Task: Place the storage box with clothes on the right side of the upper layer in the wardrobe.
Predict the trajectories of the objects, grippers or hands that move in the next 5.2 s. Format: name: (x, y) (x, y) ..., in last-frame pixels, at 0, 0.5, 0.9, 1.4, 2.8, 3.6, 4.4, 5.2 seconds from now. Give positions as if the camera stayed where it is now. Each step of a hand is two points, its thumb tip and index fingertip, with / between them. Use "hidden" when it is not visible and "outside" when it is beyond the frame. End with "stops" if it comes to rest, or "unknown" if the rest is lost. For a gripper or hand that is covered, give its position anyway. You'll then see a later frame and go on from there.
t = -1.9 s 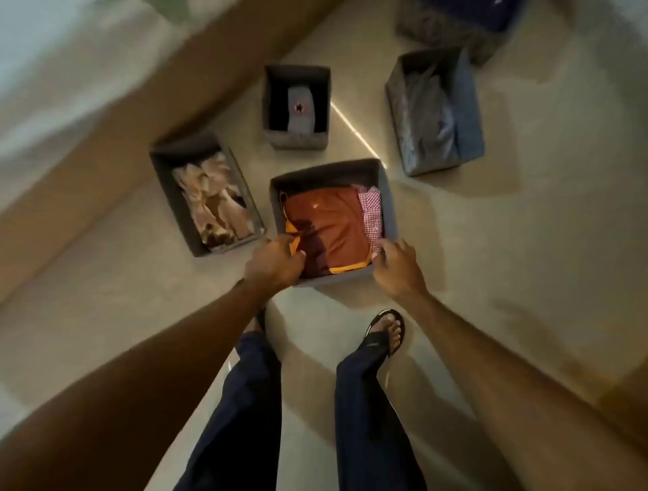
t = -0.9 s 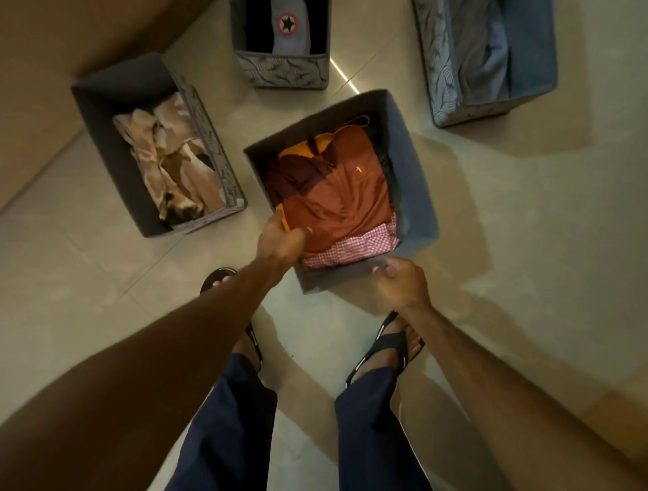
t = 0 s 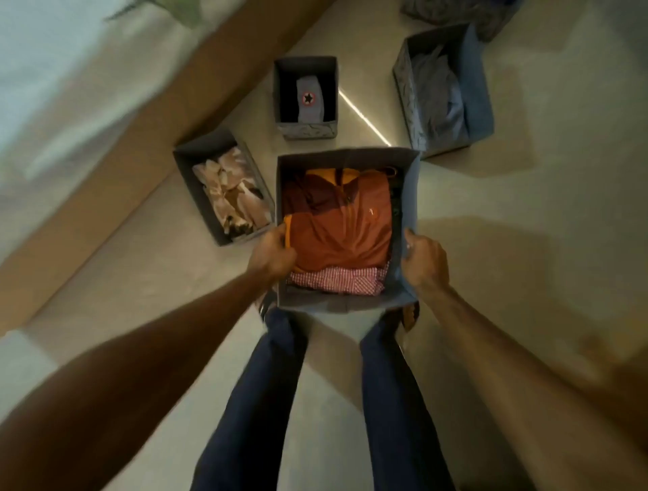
grey storage box with orange clothes: (346, 229) (295, 415) hidden hidden hidden hidden hidden hidden
left hand: (298, 252)/(302, 229) (89, 369)/(120, 240) unknown
right hand: (412, 253)/(408, 228) (582, 410)/(581, 305) outside unknown

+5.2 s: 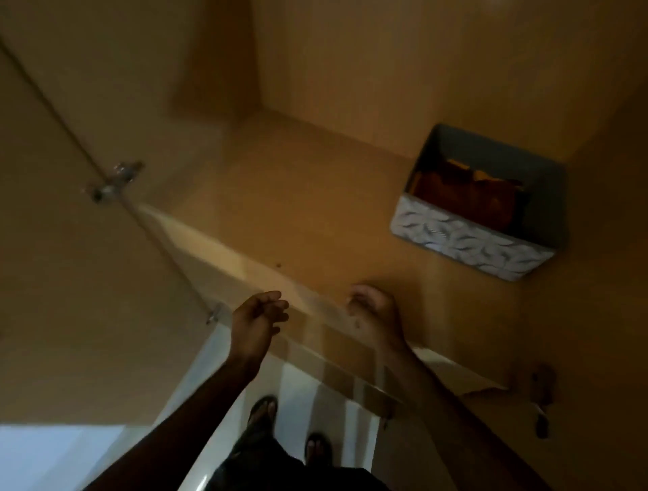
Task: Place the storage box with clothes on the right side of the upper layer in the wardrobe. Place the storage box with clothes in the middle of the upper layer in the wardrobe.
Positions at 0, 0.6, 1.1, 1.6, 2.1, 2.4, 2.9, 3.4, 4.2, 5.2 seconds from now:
grey storage box with purple top: outside outside outside outside outside outside outside outside (178, 291) (309, 189)
left hand: (279, 305)/(282, 297) outside outside outside outside outside outside outside (72, 314)/(94, 279) (260, 216)/(272, 180)
right hand: (348, 304)/(347, 295) outside outside outside outside outside outside outside (282, 268)/(269, 243) (347, 261)/(360, 215)

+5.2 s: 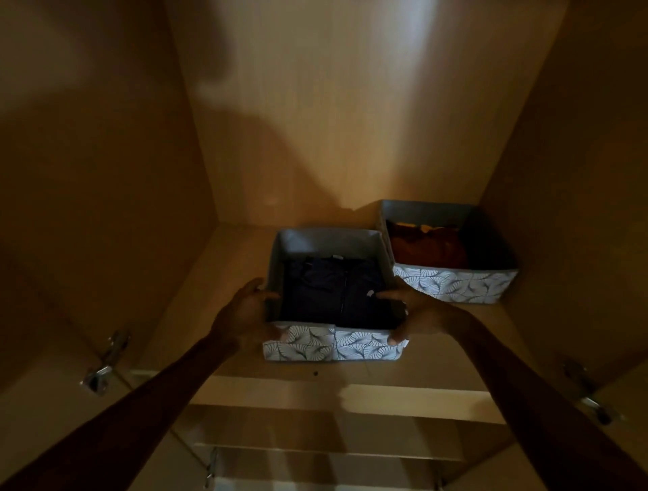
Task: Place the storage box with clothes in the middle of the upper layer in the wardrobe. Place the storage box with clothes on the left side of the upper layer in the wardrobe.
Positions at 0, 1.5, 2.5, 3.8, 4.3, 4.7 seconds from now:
grey storage box with purple top: (333, 295) (329, 247) stops
left hand: (288, 337)/(281, 297) (292, 304)/(280, 248) (260, 378)/(264, 367) unknown
right hand: (391, 345)/(375, 299) (378, 299)/(377, 249) (327, 369)/(324, 343) unknown

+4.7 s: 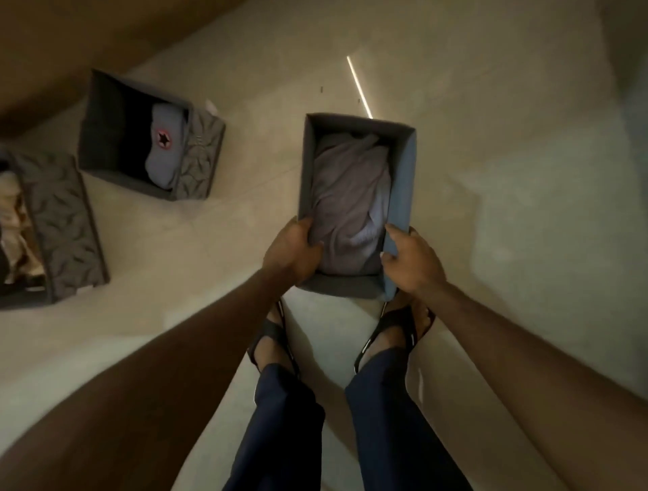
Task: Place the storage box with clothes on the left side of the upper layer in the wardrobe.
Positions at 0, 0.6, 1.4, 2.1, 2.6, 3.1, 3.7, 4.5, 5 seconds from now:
narrow storage box with grey cloth: (355, 206) (413, 320) hidden hidden hidden hidden hidden hidden hidden
left hand: (321, 244)/(317, 229) (338, 444)/(333, 375) unknown
right hand: (384, 252)/(387, 222) (532, 413)/(515, 314) unknown

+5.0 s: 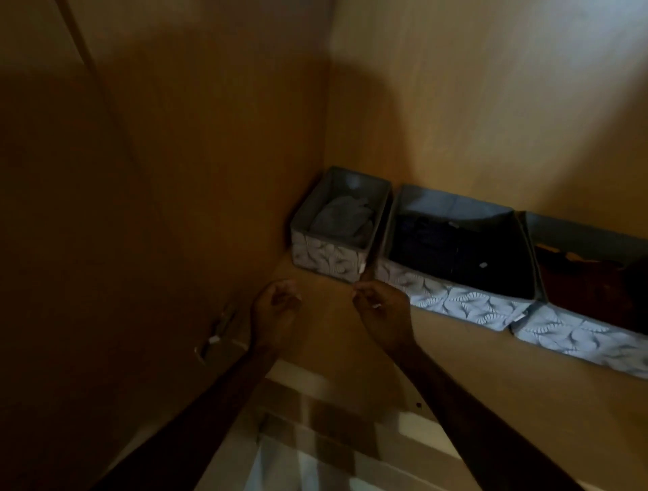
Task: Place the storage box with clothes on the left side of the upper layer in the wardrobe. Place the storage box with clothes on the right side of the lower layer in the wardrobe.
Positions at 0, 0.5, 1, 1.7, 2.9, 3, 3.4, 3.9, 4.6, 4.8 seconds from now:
left hand: (295, 302)/(296, 289) outside outside unknown
right hand: (357, 296)/(352, 290) (309, 466)/(301, 461) outside unknown

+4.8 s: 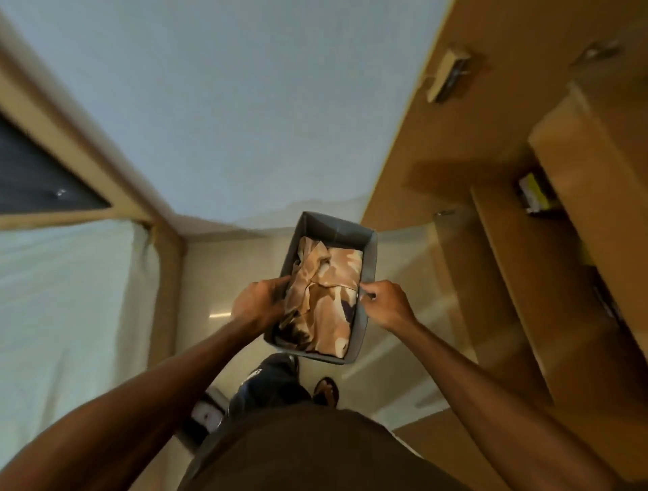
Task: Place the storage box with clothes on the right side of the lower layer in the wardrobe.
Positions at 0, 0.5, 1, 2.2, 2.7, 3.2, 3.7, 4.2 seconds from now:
narrow storage box with beige camouflage cloth: (323, 289) (447, 197) outside outside outside outside outside outside
left hand: (296, 295)/(298, 284) (434, 172)/(439, 172) outside outside outside outside outside (591, 228)/(599, 229)
right hand: (365, 299)/(360, 292) (480, 235)/(474, 230) outside outside outside outside outside outside

